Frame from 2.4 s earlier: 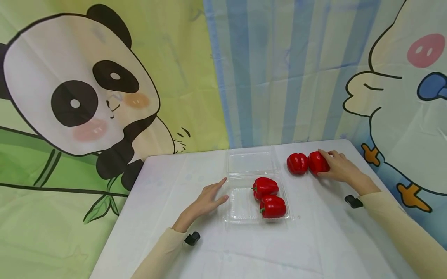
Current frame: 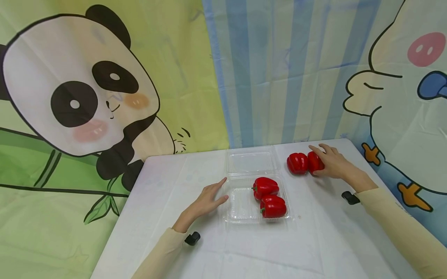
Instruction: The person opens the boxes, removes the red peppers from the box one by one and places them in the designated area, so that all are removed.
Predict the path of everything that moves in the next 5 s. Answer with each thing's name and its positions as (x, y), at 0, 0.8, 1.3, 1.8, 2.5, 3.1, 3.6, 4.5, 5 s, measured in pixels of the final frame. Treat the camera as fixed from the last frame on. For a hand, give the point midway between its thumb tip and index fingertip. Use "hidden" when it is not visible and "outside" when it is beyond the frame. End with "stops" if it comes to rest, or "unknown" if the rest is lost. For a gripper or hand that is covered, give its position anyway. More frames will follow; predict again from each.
right hand: (312, 162) (298, 161) (283, 171) (270, 184) (265, 194) (264, 194) (263, 193) (262, 188) (265, 184)

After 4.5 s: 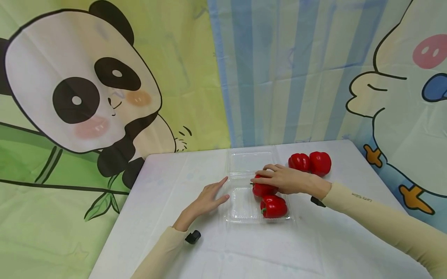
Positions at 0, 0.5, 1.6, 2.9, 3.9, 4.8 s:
red bell pepper: (265, 187) (265, 182) (280, 175) (302, 178) (306, 184) (306, 183)
right hand: (264, 188) (266, 185) (281, 177) (303, 181) (307, 186) (306, 184)

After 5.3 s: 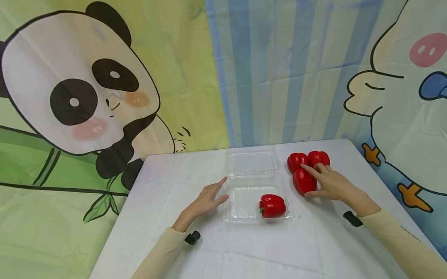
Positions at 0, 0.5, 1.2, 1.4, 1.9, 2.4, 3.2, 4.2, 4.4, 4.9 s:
right hand: (305, 183) (305, 183) (304, 183) (303, 182) (294, 185) (282, 192) (271, 211) (265, 212) stops

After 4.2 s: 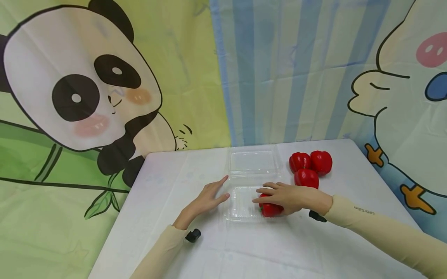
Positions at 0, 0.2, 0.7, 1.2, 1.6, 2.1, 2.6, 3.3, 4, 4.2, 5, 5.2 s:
red bell pepper: (272, 205) (271, 205) (271, 203) (270, 200) (270, 197) (274, 194) (279, 190) (290, 182) (309, 181) (316, 179) (333, 181) (334, 182)
right hand: (266, 211) (268, 212) (267, 210) (266, 208) (268, 206) (270, 202) (274, 197) (286, 188) (306, 184) (313, 183) (330, 185) (330, 186)

